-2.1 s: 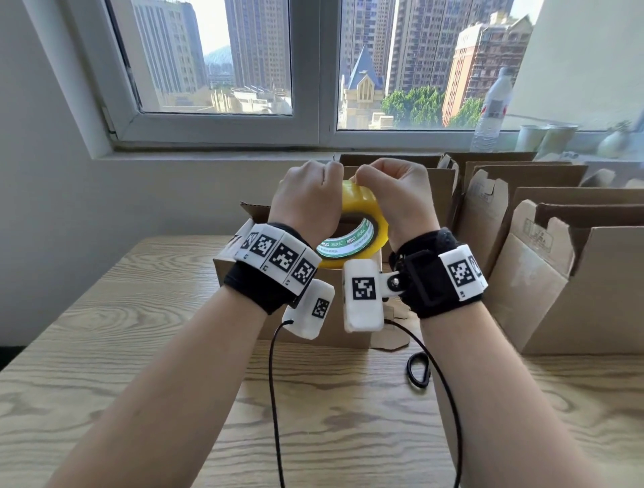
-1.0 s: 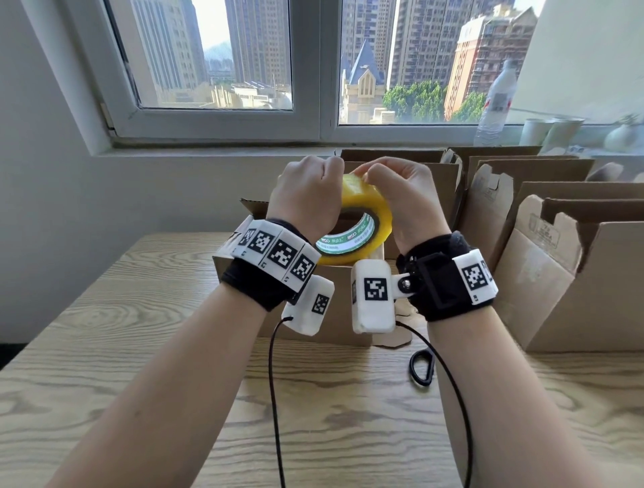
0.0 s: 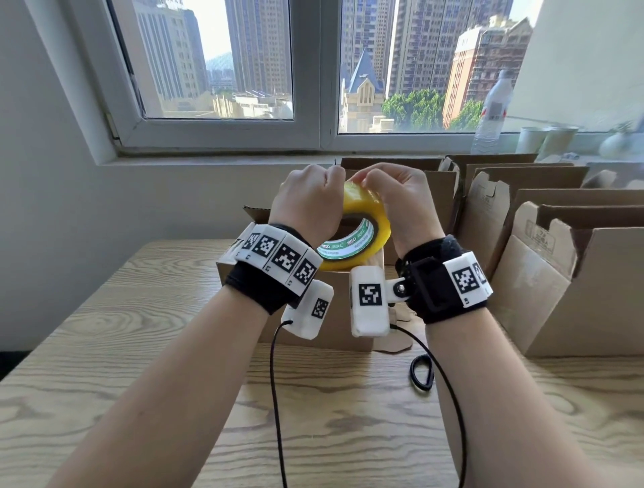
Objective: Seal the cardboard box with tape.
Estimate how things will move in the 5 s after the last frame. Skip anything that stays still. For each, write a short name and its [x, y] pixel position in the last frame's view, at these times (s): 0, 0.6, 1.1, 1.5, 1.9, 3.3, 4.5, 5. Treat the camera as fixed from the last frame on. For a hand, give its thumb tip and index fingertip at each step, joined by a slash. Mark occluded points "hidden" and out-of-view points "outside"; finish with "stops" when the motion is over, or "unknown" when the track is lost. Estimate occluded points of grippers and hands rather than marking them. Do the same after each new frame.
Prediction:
left hand: [323, 193]/[327, 182] [326, 194]/[330, 179] [328, 185]/[332, 185] [328, 191]/[333, 179] [327, 188]/[331, 176] [333, 194]/[335, 180] [323, 186]/[327, 191] [319, 179]/[326, 181]
right hand: [361, 181]/[348, 186] [356, 185]/[350, 189] [354, 182]/[353, 187] [349, 182]/[350, 187] [354, 191]/[352, 190] [352, 186]/[351, 186] [351, 195]/[345, 184] [354, 200]/[351, 183]

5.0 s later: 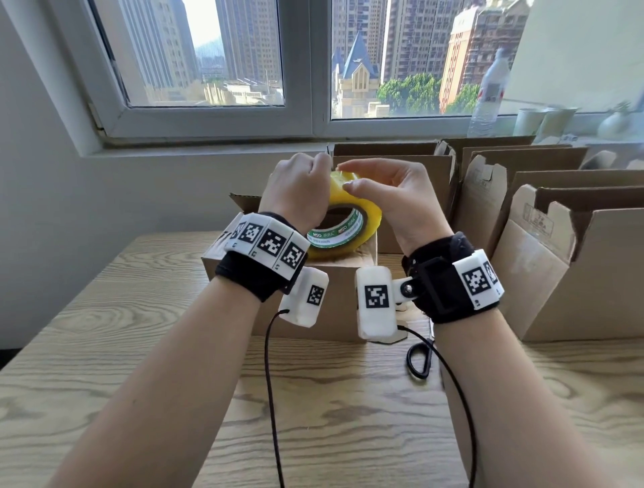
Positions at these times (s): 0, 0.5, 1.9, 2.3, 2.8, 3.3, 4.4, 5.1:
yellow tape roll: [342, 214] [343, 215] [344, 219] [344, 218] [344, 219] [336, 202] [328, 219] [342, 218]
left hand: [309, 166]/[317, 168] [310, 160]/[320, 179] [320, 161]/[324, 190] [313, 162]/[320, 184] [318, 172]/[320, 189] [323, 105]/[330, 146] [348, 246]/[310, 148] [353, 234]/[343, 162]
right hand: [345, 187]/[342, 169] [344, 188]/[341, 171] [348, 198]/[346, 176] [351, 180]/[343, 175] [361, 182]/[345, 172] [348, 152]/[335, 141] [344, 161]/[343, 164] [381, 165]/[381, 167]

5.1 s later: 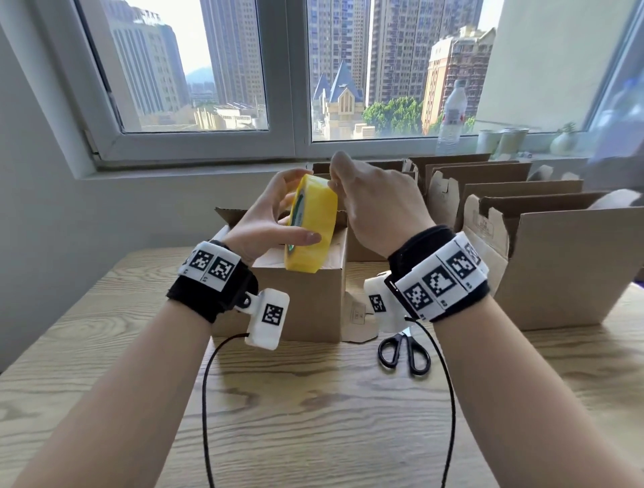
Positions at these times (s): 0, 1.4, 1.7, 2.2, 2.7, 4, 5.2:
yellow tape roll: [311, 223] [327, 223] [326, 224] [325, 224] [328, 224] [321, 219] [317, 219]
left hand: [319, 236]/[311, 178] [338, 238]/[343, 181] [341, 236]/[344, 182] [331, 242]/[343, 185] [335, 241]/[344, 183] [329, 233]/[328, 176] [317, 160]/[313, 162]
right hand: [341, 179]/[341, 181] [357, 185]/[362, 191] [357, 190]/[365, 194] [358, 195]/[368, 203] [354, 186]/[371, 199] [339, 182]/[337, 183] [324, 164]/[334, 142]

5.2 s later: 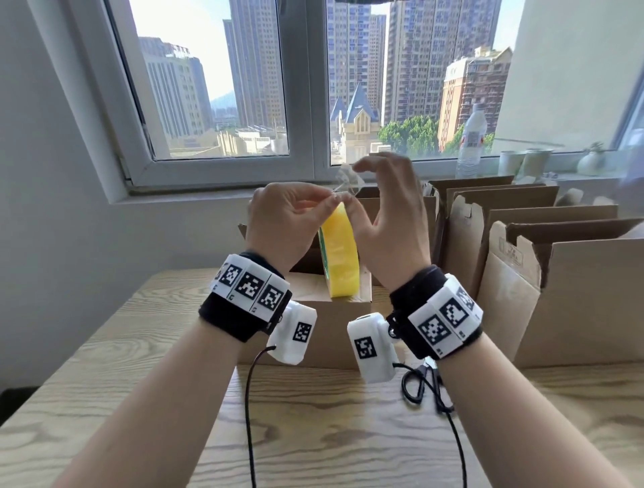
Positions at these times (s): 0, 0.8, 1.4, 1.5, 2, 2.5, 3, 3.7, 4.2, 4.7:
yellow tape roll: [340, 250] [328, 253] [349, 187] [371, 187] [394, 261] [425, 287] [411, 266] [405, 264] [410, 264] [401, 266]
left hand: [340, 192]/[336, 194] [327, 166]/[327, 167] [287, 142]/[300, 145] [278, 141]/[290, 142] [258, 175]/[278, 182] [224, 194]/[243, 201] [208, 210]/[221, 214] [212, 205]/[225, 207] [262, 247]/[228, 180] [262, 257]/[223, 217]
right hand: [347, 196]/[357, 175] [340, 179]/[364, 172] [323, 212]/[351, 164] [335, 206]/[371, 168] [394, 191]/[400, 205] [386, 237]/[434, 245] [368, 243]/[427, 250] [358, 229]/[417, 251] [365, 227]/[423, 248] [358, 231]/[420, 249]

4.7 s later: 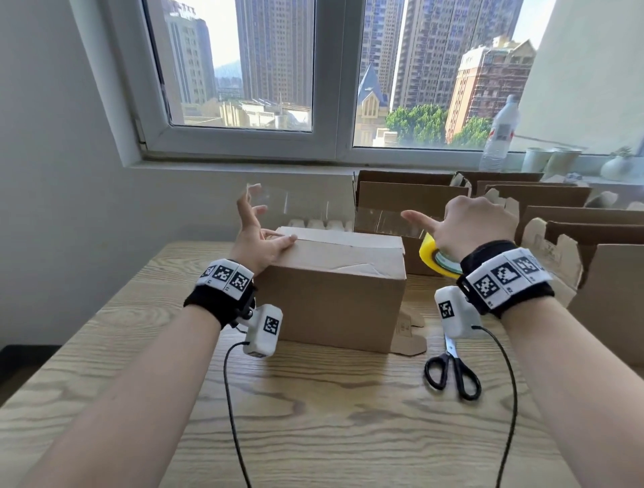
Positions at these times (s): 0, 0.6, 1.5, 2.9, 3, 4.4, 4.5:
yellow tape roll: [441, 255] [435, 252] [420, 256] [420, 269] [419, 270] stops
left hand: [292, 235]/[256, 190] [314, 248]/[268, 206] [310, 245]/[261, 221] [252, 213]/[255, 222] [251, 213]/[253, 222] [252, 250]/[258, 267] [248, 243]/[257, 259]
right hand: [401, 215]/[459, 239] [411, 207]/[450, 236] [379, 237]/[429, 237] [375, 242]/[422, 248] [375, 242]/[421, 249] [373, 243]/[422, 255] [373, 242]/[422, 254]

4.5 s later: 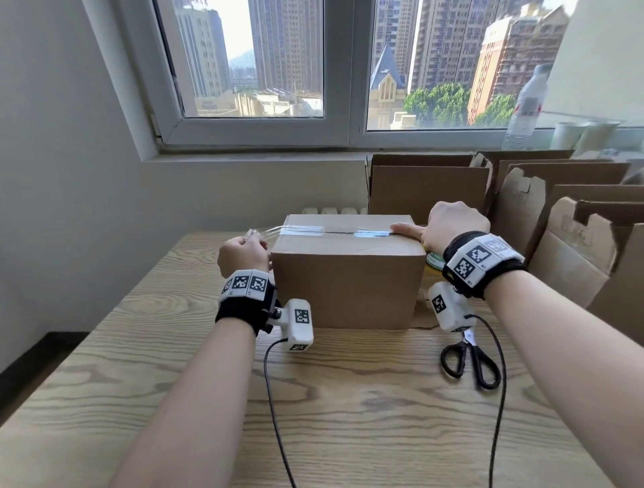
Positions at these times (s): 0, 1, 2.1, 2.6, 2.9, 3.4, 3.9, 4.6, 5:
yellow tape roll: [435, 261] [431, 260] [430, 261] [449, 254] [445, 259] [443, 270] [433, 275] [446, 271] [450, 281]
left hand: [259, 232]/[269, 247] [294, 218]/[280, 229] [370, 231]/[330, 210] [382, 231]/[334, 211] [404, 225]/[342, 210] [414, 226]/[360, 212] [418, 238]/[368, 213] [415, 239]/[370, 215] [417, 241]/[372, 219]
right hand: [386, 228]/[438, 239] [384, 228]/[434, 237] [387, 230]/[430, 236] [434, 214]/[456, 242] [419, 226]/[443, 241] [427, 224]/[447, 254] [422, 232]/[434, 246] [482, 270]/[483, 271] [460, 343]/[470, 342]

